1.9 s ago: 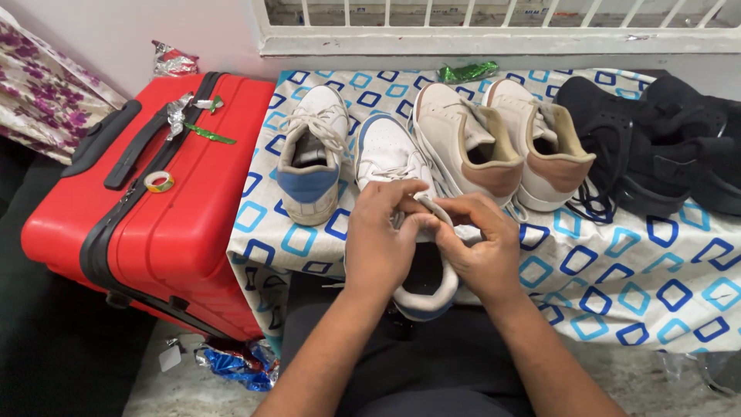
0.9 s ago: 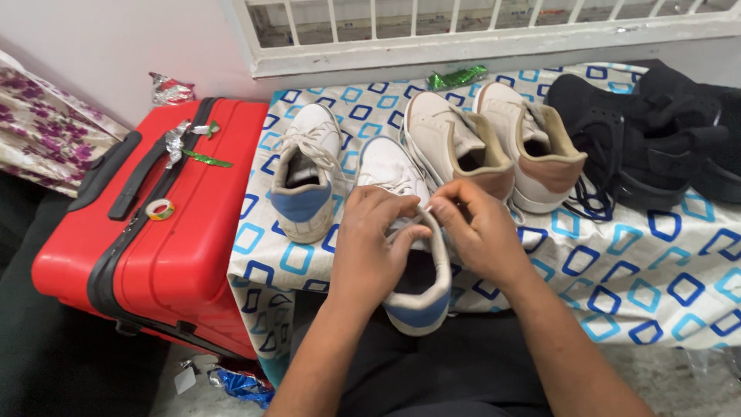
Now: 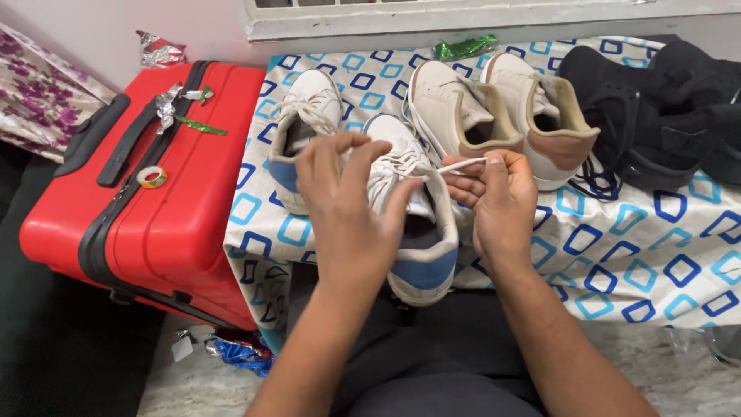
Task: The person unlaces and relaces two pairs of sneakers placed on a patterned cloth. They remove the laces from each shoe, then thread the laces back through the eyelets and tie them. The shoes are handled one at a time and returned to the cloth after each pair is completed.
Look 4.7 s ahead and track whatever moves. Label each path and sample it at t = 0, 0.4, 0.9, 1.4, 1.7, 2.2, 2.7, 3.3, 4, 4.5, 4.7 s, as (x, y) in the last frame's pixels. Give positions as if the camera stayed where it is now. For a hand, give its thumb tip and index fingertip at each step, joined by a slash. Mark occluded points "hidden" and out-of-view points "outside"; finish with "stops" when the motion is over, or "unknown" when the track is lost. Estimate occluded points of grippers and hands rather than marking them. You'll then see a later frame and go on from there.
white sneaker with blue heel: (410, 208) (409, 205) (411, 204) (408, 202) (408, 202) (408, 202) (409, 203) (411, 202) (412, 202) (411, 182) (410, 184)
white shoelace of blue-heeled sneaker: (423, 169) (443, 172) (406, 169) (428, 174) (423, 172) (419, 170) (411, 167) (409, 167) (429, 168) (416, 162) (416, 162)
left hand: (410, 188)/(382, 150) (394, 198)/(365, 147) (394, 199)/(365, 149) (380, 191)/(354, 151) (385, 187)/(354, 174) (381, 186)/(369, 181) (375, 177)/(374, 168) (366, 179)/(359, 182) (414, 192)/(413, 182) (411, 201)/(415, 184) (409, 212)/(412, 190)
right hand: (499, 151)/(484, 155) (621, 157)/(612, 149) (431, 186)/(427, 171) (482, 189)/(485, 188) (476, 182)/(476, 171) (489, 172)/(495, 172) (454, 179)/(451, 154) (456, 166)/(457, 163) (434, 197)/(437, 167) (425, 229)/(430, 169) (427, 214)/(429, 174)

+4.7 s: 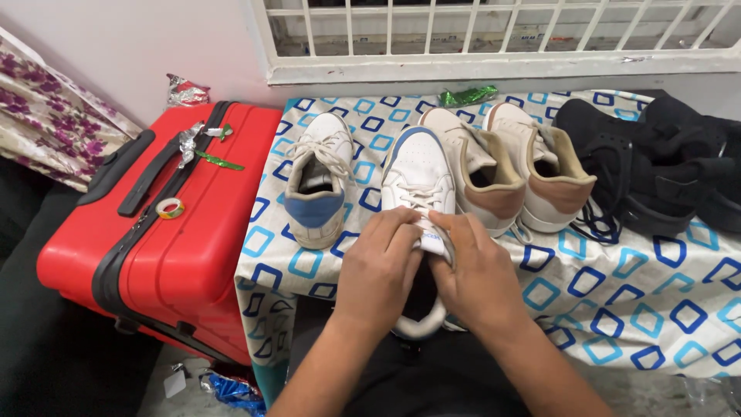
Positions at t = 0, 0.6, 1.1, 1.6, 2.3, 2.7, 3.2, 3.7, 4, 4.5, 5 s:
white sneaker with blue heel: (419, 222) (421, 223) (421, 223) (423, 223) (419, 229) (415, 229) (420, 243) stops
white shoelace of blue-heeled sneaker: (421, 199) (421, 199) (421, 199) (421, 199) (421, 199) (419, 205) (417, 203) (422, 217) (443, 240) (422, 199) (422, 187)
left hand: (415, 247)/(418, 227) (398, 254)/(409, 224) (402, 248)/(418, 209) (414, 236)/(422, 218) (405, 241)/(390, 223) (410, 245)/(379, 243) (377, 222)/(371, 238) (455, 272)/(441, 275) (458, 229)/(436, 233) (422, 150)/(424, 153) (415, 203)/(413, 179)
right hand: (433, 250)/(435, 212) (440, 251)/(440, 217) (437, 245)/(448, 217) (443, 255)/(458, 216) (447, 243)/(458, 226) (445, 243)/(456, 224) (473, 224)/(477, 218) (466, 137)/(461, 98) (450, 139)/(408, 119) (455, 174)/(446, 175) (509, 139)/(538, 102)

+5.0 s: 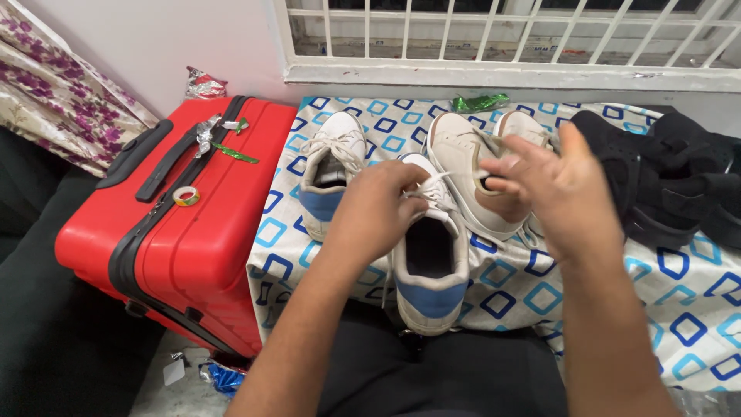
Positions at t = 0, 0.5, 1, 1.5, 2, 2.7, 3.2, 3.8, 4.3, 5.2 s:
white shoelace of blue-heeled sneaker: (433, 188) (427, 185) (434, 187) (443, 182) (430, 199) (437, 199) (432, 188) (425, 179) (426, 168) (428, 187)
left hand: (424, 203)/(424, 180) (423, 188)/(425, 174) (423, 177)/(426, 166) (424, 180)/(423, 173) (392, 198)/(385, 200) (402, 169)/(418, 183) (400, 156)/(414, 158) (412, 168)/(420, 157) (426, 173)/(418, 158) (420, 185)/(421, 178)
right hand: (520, 146)/(550, 111) (432, 199)/(429, 185) (447, 197)/(441, 172) (488, 171)/(479, 163) (517, 199)/(518, 187) (476, 182)/(465, 201) (478, 148)/(461, 153) (443, 171)/(435, 159) (434, 184)/(426, 172) (435, 176)/(448, 174)

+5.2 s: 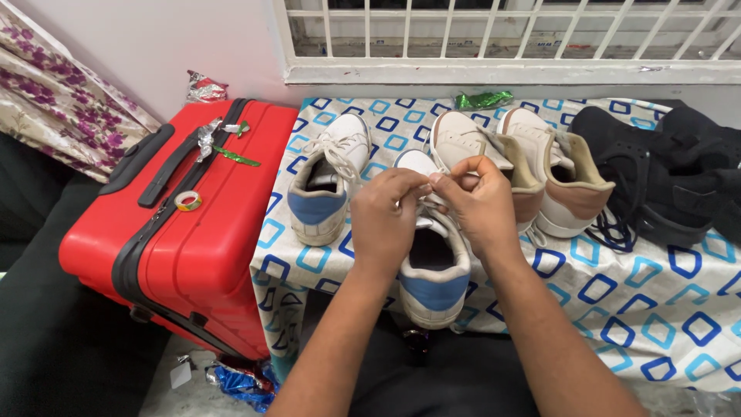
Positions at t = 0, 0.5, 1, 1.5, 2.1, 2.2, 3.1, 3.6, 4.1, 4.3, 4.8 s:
left hand: (423, 185)/(423, 179) (423, 173)/(417, 175) (429, 168)/(423, 176) (413, 156)/(414, 164) (422, 159)/(419, 166) (423, 159)/(420, 167) (412, 155)/(413, 165) (402, 154)/(400, 164) (393, 152)/(390, 163) stops
right hand: (438, 175)/(451, 173) (432, 203)/(423, 189) (433, 183)/(441, 169) (466, 165)/(464, 166) (439, 186)/(440, 159) (445, 186)/(444, 163) (463, 176)/(463, 170) (474, 186)/(477, 181) (455, 211)/(456, 196) (462, 209)/(464, 201) (465, 220)/(474, 221)

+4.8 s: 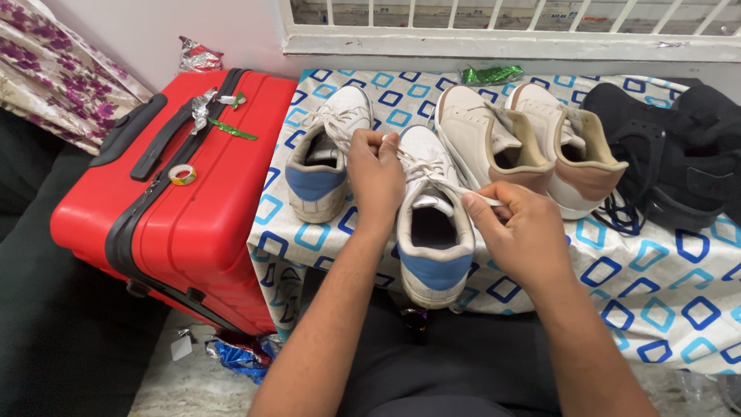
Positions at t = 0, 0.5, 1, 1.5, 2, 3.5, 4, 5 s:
white sneaker with blue heel: (433, 218) (433, 218) (433, 218) (433, 218) (429, 212) (402, 150) (405, 119) (383, 128)
white sneaker with blue heel: (324, 153) (324, 153) (324, 153) (324, 153) (332, 145) (320, 120) stops
white shoelace of blue-heeled sneaker: (426, 171) (426, 172) (429, 177) (433, 182) (382, 89) stops
left hand: (392, 131)/(387, 144) (389, 131)/(390, 144) (383, 137)/(383, 148) (400, 144)/(377, 136) (351, 188)/(331, 157) (348, 156)/(311, 125) (340, 157)/(288, 126) (362, 161)/(300, 129)
right hand: (469, 201)/(477, 201) (473, 198)/(461, 222) (481, 207)/(479, 233) (490, 223)/(481, 211) (406, 289)/(452, 235) (380, 205)/(422, 156) (386, 172)/(439, 119) (368, 179)/(410, 125)

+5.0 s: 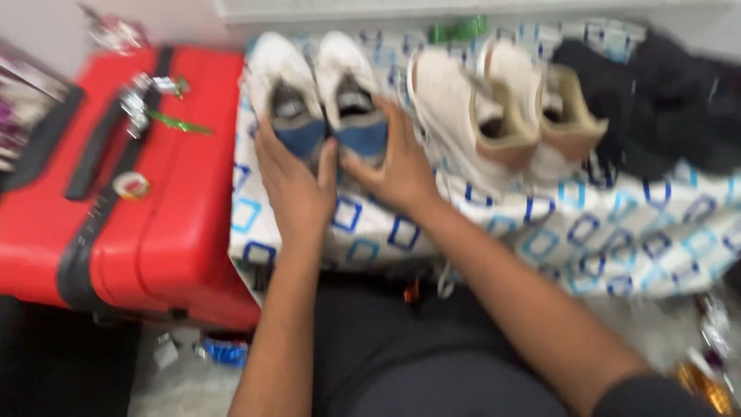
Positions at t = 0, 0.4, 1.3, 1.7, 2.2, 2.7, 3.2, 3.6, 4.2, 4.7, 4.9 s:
white sneaker with blue heel: (287, 100) (288, 103) (283, 96) (276, 93) (282, 86) (281, 104) stops
long white shoelace: (445, 276) (445, 276) (445, 276) (445, 276) (445, 276) (408, 162) (414, 204) (429, 227) (485, 247) (497, 274) (511, 335)
left hand: (335, 143)/(261, 115) (346, 155)/(267, 110) (354, 160)/(320, 113) (342, 159)/(306, 115) (346, 148)/(298, 98) (393, 181)/(377, 166) (377, 170)/(374, 156) (255, 159)/(248, 144) (498, 194)/(495, 124) (492, 163)/(471, 139) (483, 158)/(463, 131)
right hand: (343, 161)/(381, 97) (340, 176)/(401, 81) (341, 171)/(380, 96) (340, 182)/(369, 111) (353, 179)/(369, 116) (396, 181)/(394, 170) (397, 221)/(397, 202) (457, 238)/(459, 230) (435, 280)/(440, 274) (570, 380)/(576, 377) (558, 281)/(555, 289)

